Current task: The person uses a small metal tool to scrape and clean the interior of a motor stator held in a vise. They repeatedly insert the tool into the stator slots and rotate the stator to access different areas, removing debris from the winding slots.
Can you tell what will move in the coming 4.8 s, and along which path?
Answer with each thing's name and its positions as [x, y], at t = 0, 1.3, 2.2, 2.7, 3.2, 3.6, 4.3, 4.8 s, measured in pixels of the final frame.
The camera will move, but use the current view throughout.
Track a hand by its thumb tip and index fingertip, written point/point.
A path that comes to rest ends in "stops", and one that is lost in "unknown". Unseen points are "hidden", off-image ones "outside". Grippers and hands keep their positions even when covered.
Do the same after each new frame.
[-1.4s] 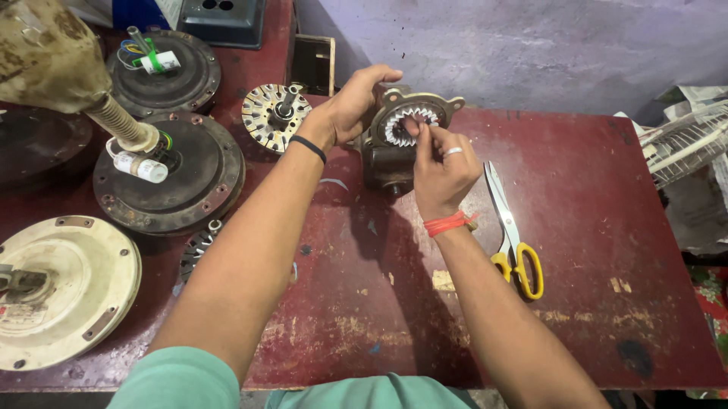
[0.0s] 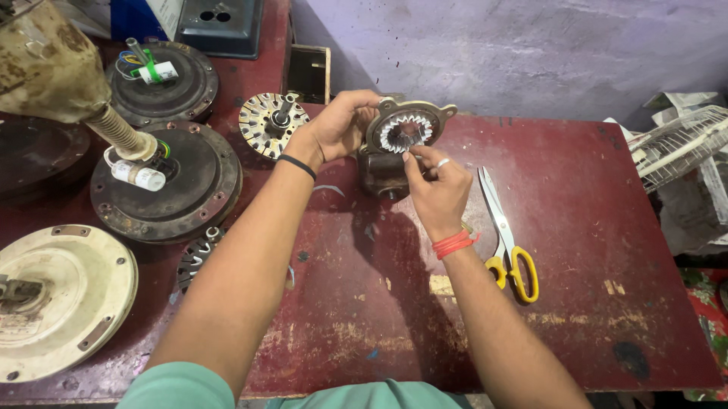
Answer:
thin metal wire: [407, 145] [409, 152] [421, 158] [428, 160] [419, 151] [419, 155] [413, 145] [414, 145]
left hand: [381, 98]/[400, 113] [367, 105]/[391, 121] [374, 105]/[406, 131] [356, 120]/[396, 128] [371, 121]/[385, 134] [353, 126]/[385, 110] [410, 148]/[400, 117] [406, 152]/[404, 122]
right hand: [407, 155]/[414, 146] [410, 159]/[419, 157] [432, 160]/[433, 162] [436, 165]/[436, 169] [419, 152]/[418, 161] [425, 159]/[426, 175] [419, 147]/[428, 149] [419, 146]/[424, 146]

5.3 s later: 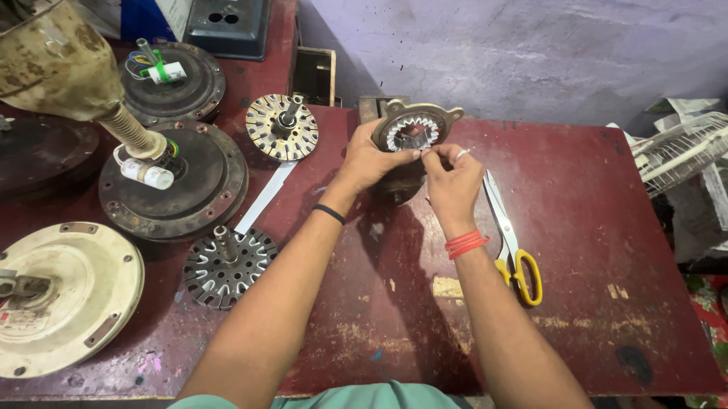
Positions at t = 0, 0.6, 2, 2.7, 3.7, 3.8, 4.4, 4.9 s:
left hand: [417, 156]/[414, 128] [415, 153]/[410, 127] [413, 154]/[409, 119] [417, 156]/[413, 134] [421, 152]/[417, 132] [420, 153]/[415, 134] [419, 159]/[417, 139] [403, 153]/[371, 126]
right hand: [428, 148]/[428, 151] [425, 155]/[427, 152] [424, 156]/[448, 102] [429, 152]/[440, 110] [468, 280]/[459, 279] [482, 287]/[471, 290] [489, 213]/[492, 202] [437, 158]/[445, 154]

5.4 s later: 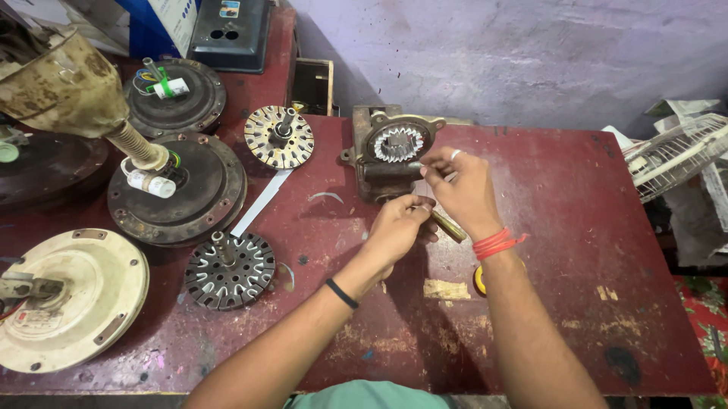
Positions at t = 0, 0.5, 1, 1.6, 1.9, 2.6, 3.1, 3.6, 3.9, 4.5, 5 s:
thin metal wire: [420, 169] [408, 176] [411, 166] [414, 172] [413, 147] [407, 138] [409, 145] [399, 153] [400, 156] [405, 157] [406, 159]
left hand: [430, 207]/[436, 206] [402, 188]/[411, 190] [404, 172]/[410, 156] [397, 180]/[410, 159] [370, 176]/[380, 161] [380, 105]/[394, 122] [371, 116]/[376, 130] [371, 119]/[381, 129] [372, 117]/[392, 131] [370, 119]/[388, 129] [377, 167]/[400, 143]
right hand: [426, 170]/[425, 160] [416, 180]/[413, 169] [416, 180]/[412, 167] [418, 185]/[413, 187] [420, 149]/[424, 159] [408, 144]/[414, 154] [411, 145]/[415, 145] [399, 158]/[405, 155] [399, 158]/[405, 156] [406, 159]/[415, 156] [406, 163]/[421, 155]

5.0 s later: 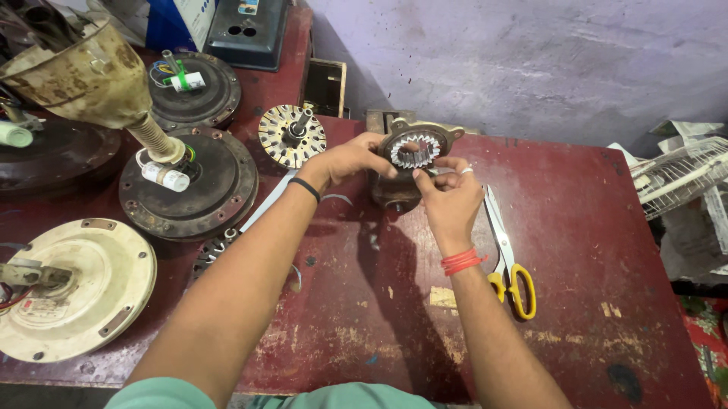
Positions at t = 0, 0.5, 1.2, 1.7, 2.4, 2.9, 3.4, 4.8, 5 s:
thin metal wire: [419, 168] [419, 165] [432, 179] [428, 175] [425, 169] [422, 170] [423, 169] [419, 188] [421, 186]
left hand: [390, 175]/[413, 152] [413, 169]/[414, 150] [413, 172]/[412, 151] [414, 177]/[419, 149] [383, 164]/[411, 155] [399, 146]/[402, 148] [419, 150]/[424, 142] [409, 184]/[406, 154] [408, 184]/[406, 157]
right hand: [418, 172]/[434, 165] [423, 167]/[433, 164] [440, 185]/[439, 186] [436, 177]/[438, 180] [427, 167]/[427, 169] [423, 169]/[424, 172] [425, 170]/[426, 173] [426, 193]/[429, 196] [425, 192]/[427, 190]

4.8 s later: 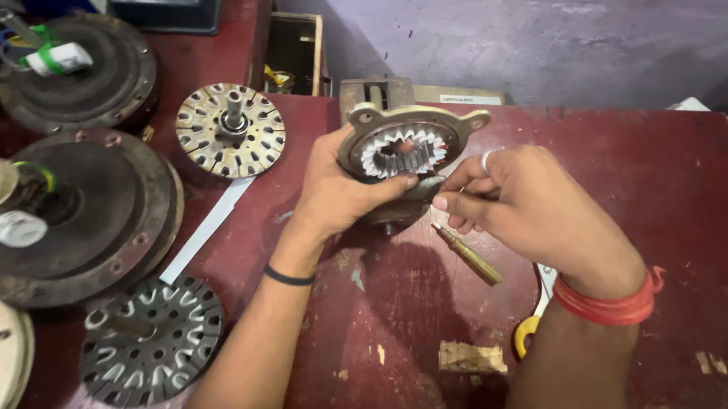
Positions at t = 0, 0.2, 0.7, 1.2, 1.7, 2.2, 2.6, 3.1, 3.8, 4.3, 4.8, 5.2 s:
thin metal wire: [431, 189] [433, 186] [432, 178] [433, 187] [409, 162] [417, 160] [414, 159] [412, 161] [410, 161] [412, 161] [416, 165] [416, 169]
left hand: [414, 182]/[406, 131] [412, 184]/[406, 137] [410, 176]/[415, 129] [409, 165]/[412, 124] [410, 167]/[409, 123] [407, 168]/[403, 137] [401, 167]/[402, 131] [402, 166]/[401, 138] [398, 164]/[395, 134] [401, 165]/[398, 135] [406, 165]/[399, 133] [401, 174]/[402, 140]
right hand: [443, 197]/[448, 202] [442, 196]/[444, 191] [451, 195]/[447, 191] [457, 212]/[451, 218] [423, 167]/[430, 131] [425, 158]/[433, 95] [422, 159]/[428, 96] [419, 165]/[428, 78] [420, 159]/[428, 91] [418, 161]/[432, 85] [424, 172]/[427, 149] [423, 162]/[427, 153]

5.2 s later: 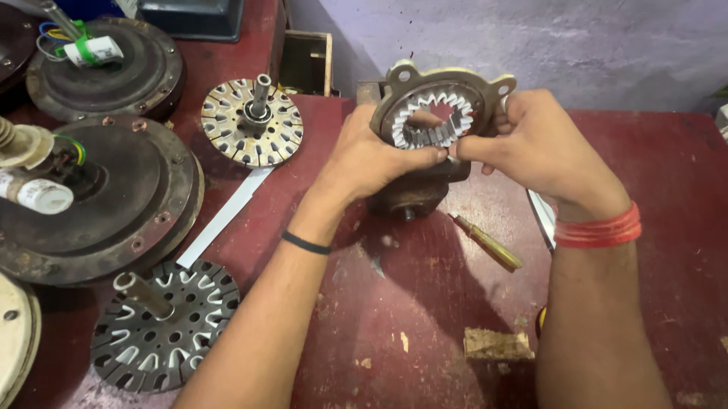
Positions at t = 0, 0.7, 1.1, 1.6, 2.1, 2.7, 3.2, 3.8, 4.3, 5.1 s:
thin metal wire: [450, 156] [451, 182] [461, 220] [448, 156] [459, 157] hidden hidden [454, 159] hidden hidden
left hand: [438, 158]/[438, 127] [441, 153]/[432, 109] [441, 157]/[432, 132] [437, 155]/[430, 132] [437, 155]/[435, 125] [439, 153]/[435, 124] [440, 152]/[436, 124] [435, 146]/[435, 107] [445, 147]/[443, 107] [445, 145]/[436, 110]
right hand: [458, 149]/[461, 141] [454, 156]/[446, 117] [458, 152]/[451, 110] [455, 151]/[447, 112] [478, 166]/[485, 128] [647, 363]/[633, 289] [530, 211]/[540, 192] [475, 163]/[481, 167] [529, 222]/[522, 208] [509, 216]/[506, 208]

